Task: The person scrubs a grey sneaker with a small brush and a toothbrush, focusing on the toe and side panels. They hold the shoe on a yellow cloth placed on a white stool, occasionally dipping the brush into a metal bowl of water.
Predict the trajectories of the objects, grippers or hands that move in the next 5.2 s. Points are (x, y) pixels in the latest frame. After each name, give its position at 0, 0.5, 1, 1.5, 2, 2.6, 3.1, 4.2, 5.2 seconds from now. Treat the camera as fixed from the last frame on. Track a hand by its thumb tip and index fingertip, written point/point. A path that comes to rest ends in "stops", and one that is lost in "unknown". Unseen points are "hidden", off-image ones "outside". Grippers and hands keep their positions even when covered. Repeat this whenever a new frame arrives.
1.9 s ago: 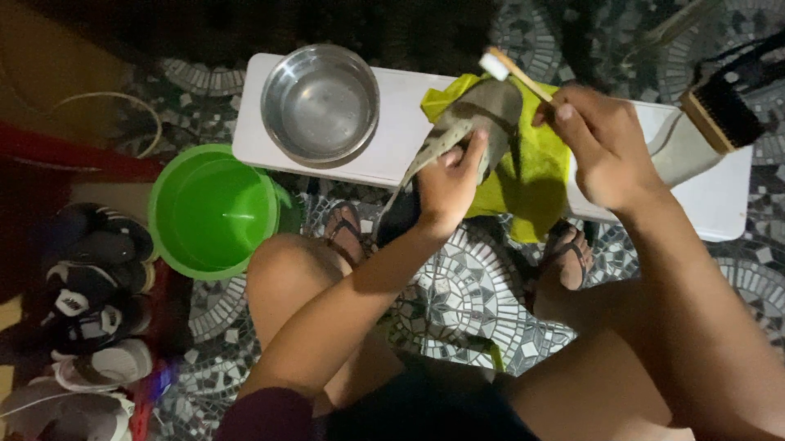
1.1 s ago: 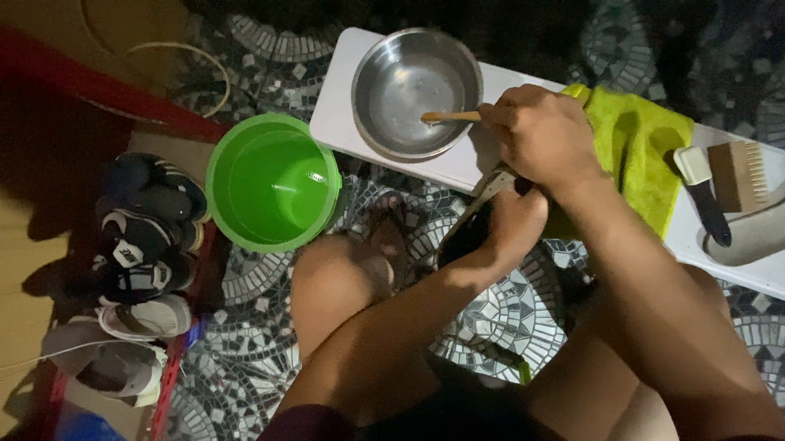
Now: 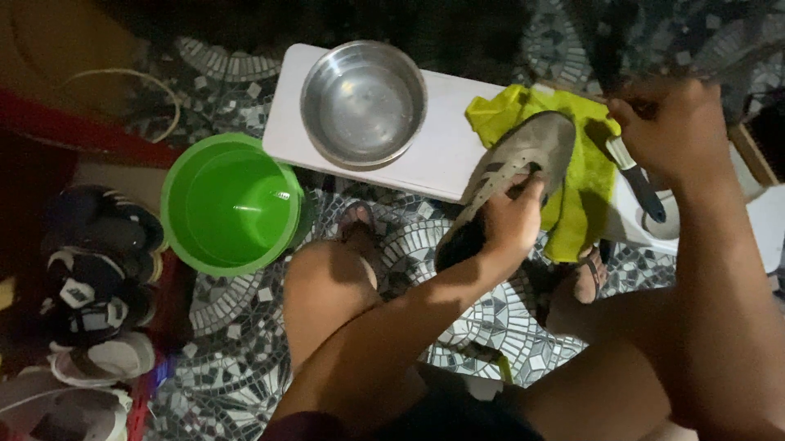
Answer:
grey sneaker: (505, 178) (513, 175) (501, 175) (499, 172) (497, 172) (496, 173) (492, 176) (486, 181) (485, 177)
wooden toothbrush: (589, 97) (638, 133) (620, 174) (609, 188) (577, 200) (626, 158) (605, 169) (627, 170) (596, 190)
left hand: (538, 179)/(535, 175) (566, 195)/(551, 185) (550, 196)/(555, 175) (522, 216)/(533, 188) (517, 216)/(513, 178) (520, 213)/(525, 189) (513, 214)/(525, 189) (532, 216)/(508, 186) (541, 200)/(517, 197)
right hand: (614, 105)/(616, 107) (669, 156)/(663, 140) (623, 167)/(660, 180) (599, 188)/(627, 189) (555, 206)/(593, 203) (612, 157)/(650, 161) (591, 172)/(623, 170) (608, 172)/(659, 181) (564, 196)/(609, 186)

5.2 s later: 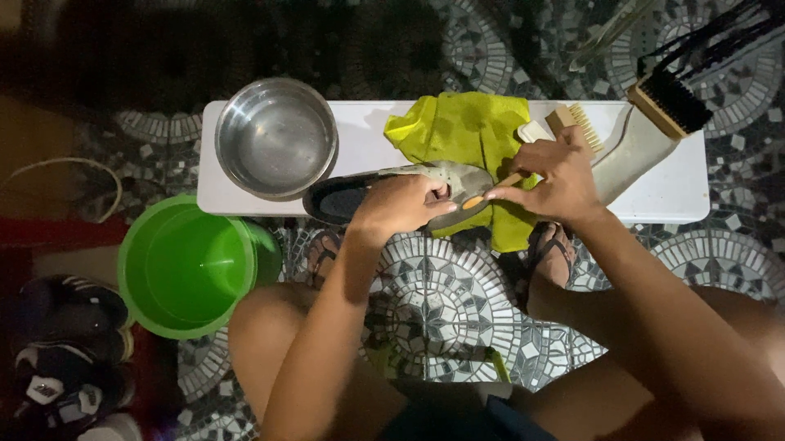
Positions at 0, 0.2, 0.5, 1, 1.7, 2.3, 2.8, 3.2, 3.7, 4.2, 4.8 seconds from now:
wooden toothbrush: (505, 185) (510, 175) (521, 166) (502, 194) (495, 190) (497, 190) (497, 199) (504, 178) (518, 164) (498, 198) (521, 177)
left hand: (456, 205)/(439, 206) (457, 203)/(439, 208) (452, 208)/(440, 204) (454, 206)/(434, 216) (454, 208)/(430, 218) (453, 216)/(429, 216) (459, 208)/(429, 221) (459, 213)/(426, 216) (456, 216)/(426, 215) (449, 209)/(428, 218) (453, 208)/(424, 210)
right hand: (478, 197)/(517, 179) (488, 186)/(527, 167) (502, 175)/(546, 163) (480, 201)/(522, 185) (472, 201)/(508, 181) (477, 204)/(512, 183) (474, 213)/(514, 189) (489, 196)/(520, 165) (500, 172)/(533, 157) (473, 208)/(515, 192) (505, 195)/(537, 166)

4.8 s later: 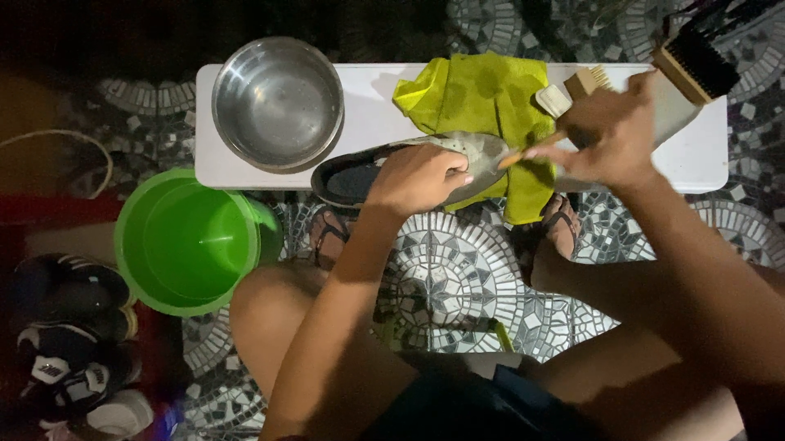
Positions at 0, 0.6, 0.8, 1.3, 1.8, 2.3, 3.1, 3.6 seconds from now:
wooden toothbrush: (542, 145) (555, 128) (547, 145) (535, 167) (536, 154) (533, 163) (556, 133) (543, 136)
right hand: (525, 163)/(559, 133) (542, 137)/(593, 124) (529, 167)/(559, 139) (519, 186)/(562, 154) (515, 184)/(555, 143) (524, 176)/(557, 151) (531, 148)/(571, 126) (520, 151)/(561, 134)

